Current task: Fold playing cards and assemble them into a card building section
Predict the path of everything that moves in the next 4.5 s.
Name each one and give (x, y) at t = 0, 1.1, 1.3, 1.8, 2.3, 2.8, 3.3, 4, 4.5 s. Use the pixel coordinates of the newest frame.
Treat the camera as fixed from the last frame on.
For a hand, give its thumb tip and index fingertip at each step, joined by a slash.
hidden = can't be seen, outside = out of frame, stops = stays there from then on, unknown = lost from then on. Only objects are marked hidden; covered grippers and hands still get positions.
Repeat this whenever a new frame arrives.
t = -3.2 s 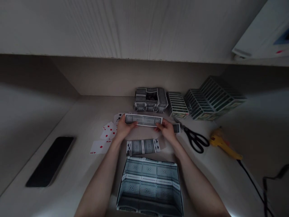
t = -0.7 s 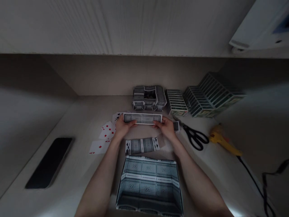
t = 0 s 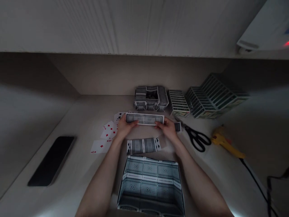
left hand: (138, 121)/(134, 117) (138, 122)/(137, 117) (137, 121)/(137, 117) (138, 121)/(137, 120) (137, 120)/(137, 119) (137, 120)/(137, 119) (136, 120)/(137, 119) (137, 120)/(137, 119) (131, 119)/(132, 116)
right hand: (156, 122)/(157, 123) (159, 120)/(162, 116) (160, 119)/(162, 116) (160, 119)/(163, 115) (160, 120)/(161, 118) (160, 119)/(161, 118) (162, 118)/(162, 118) (167, 115)/(166, 120) (166, 118)/(160, 113)

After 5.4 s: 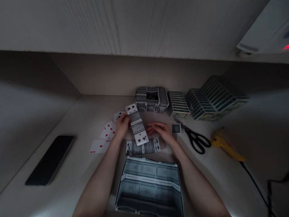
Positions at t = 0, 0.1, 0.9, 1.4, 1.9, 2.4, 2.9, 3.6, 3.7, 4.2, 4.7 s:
folded playing-card strip with club ends: (137, 124) (137, 127) (148, 134) (147, 136) (148, 137) (147, 138) (147, 137) (144, 132) (143, 130) (143, 128) (144, 131)
left hand: (131, 116)/(132, 113) (133, 117)/(134, 114) (145, 123)/(143, 122) (145, 123)/(143, 123) (145, 123)/(145, 124) (147, 126)/(145, 126) (146, 123)/(146, 124) (137, 121)/(141, 119) (134, 120)/(136, 118) (131, 116)/(132, 116) (134, 127)/(136, 123)

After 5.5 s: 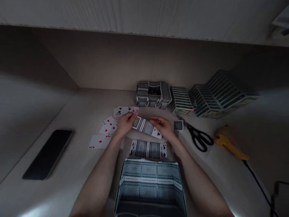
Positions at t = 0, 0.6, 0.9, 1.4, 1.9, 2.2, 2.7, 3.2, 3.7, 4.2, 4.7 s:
folded playing-card strip with club ends: (145, 127) (144, 119) (149, 117) (151, 121) (149, 128) (149, 129) (150, 131) (148, 132) (146, 135) stops
left hand: (138, 115)/(133, 122) (130, 111)/(129, 121) (140, 116)/(137, 126) (145, 120)/(146, 123) (146, 121)/(145, 120) (146, 120)/(146, 119) (145, 121)/(144, 123) (145, 121)/(145, 121) (146, 125)/(150, 123) (146, 122)/(149, 119) (149, 121)/(149, 125)
right hand: (152, 122)/(150, 119) (153, 121)/(154, 121) (159, 117)/(161, 116) (158, 118)/(156, 116) (153, 121)/(151, 117) (153, 121)/(152, 119) (152, 122)/(153, 121) (153, 122)/(151, 120) (152, 123)/(148, 126) (150, 122)/(148, 128) (149, 123)/(151, 130)

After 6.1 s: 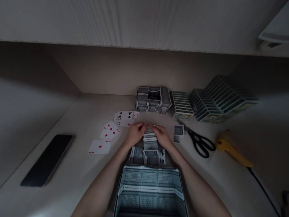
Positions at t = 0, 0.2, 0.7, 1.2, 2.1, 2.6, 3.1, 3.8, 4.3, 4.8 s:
folded playing-card strip with club ends: (150, 139) (149, 139) (152, 143) (153, 143) (151, 140) (150, 143) (147, 128) (147, 122) (151, 123) (152, 121)
left hand: (147, 125)/(143, 132) (147, 124)/(143, 132) (150, 128)/(148, 133) (150, 126)/(149, 133) (149, 124)/(149, 129) (150, 126)/(147, 133) (141, 119)/(144, 122) (142, 123)/(141, 112) (142, 120)/(141, 113) (143, 123)/(145, 124)
right hand: (150, 127)/(152, 132) (150, 127)/(151, 132) (150, 127)/(150, 131) (151, 127)/(150, 132) (152, 125)/(149, 130) (150, 127)/(149, 132) (156, 121)/(155, 124) (154, 125)/(158, 115) (163, 122)/(162, 117) (164, 121)/(166, 116)

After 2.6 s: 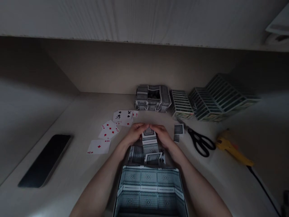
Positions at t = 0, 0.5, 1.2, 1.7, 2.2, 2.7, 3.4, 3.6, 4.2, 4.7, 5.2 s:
folded playing-card strip with club ends: (150, 142) (147, 128) (147, 122) (151, 123) (151, 121) (150, 121) (149, 120) (149, 120) (149, 120) (149, 120) hidden
playing-card strip with spade ends: (146, 156) (146, 156) (146, 156) (146, 156) (146, 156) (146, 156) (148, 156) (152, 152) (140, 140) (141, 128) (149, 117)
left hand: (150, 125)/(147, 132) (140, 118)/(144, 121) (141, 122)/(140, 111) (141, 119)/(141, 112) (143, 122)/(145, 123) (135, 142)/(137, 148) (136, 153)/(142, 151) (138, 151)/(136, 151) (130, 121)/(127, 126) (115, 111)/(126, 108) (143, 125)/(148, 120)
right hand: (150, 126)/(149, 131) (156, 121)/(155, 123) (153, 125)/(157, 114) (163, 122)/(162, 116) (164, 120)/(166, 116) (169, 120)/(166, 119) (166, 120)/(162, 122) (167, 119)/(164, 125) (148, 134)/(151, 142) (148, 131)/(149, 135) (154, 124)/(154, 129)

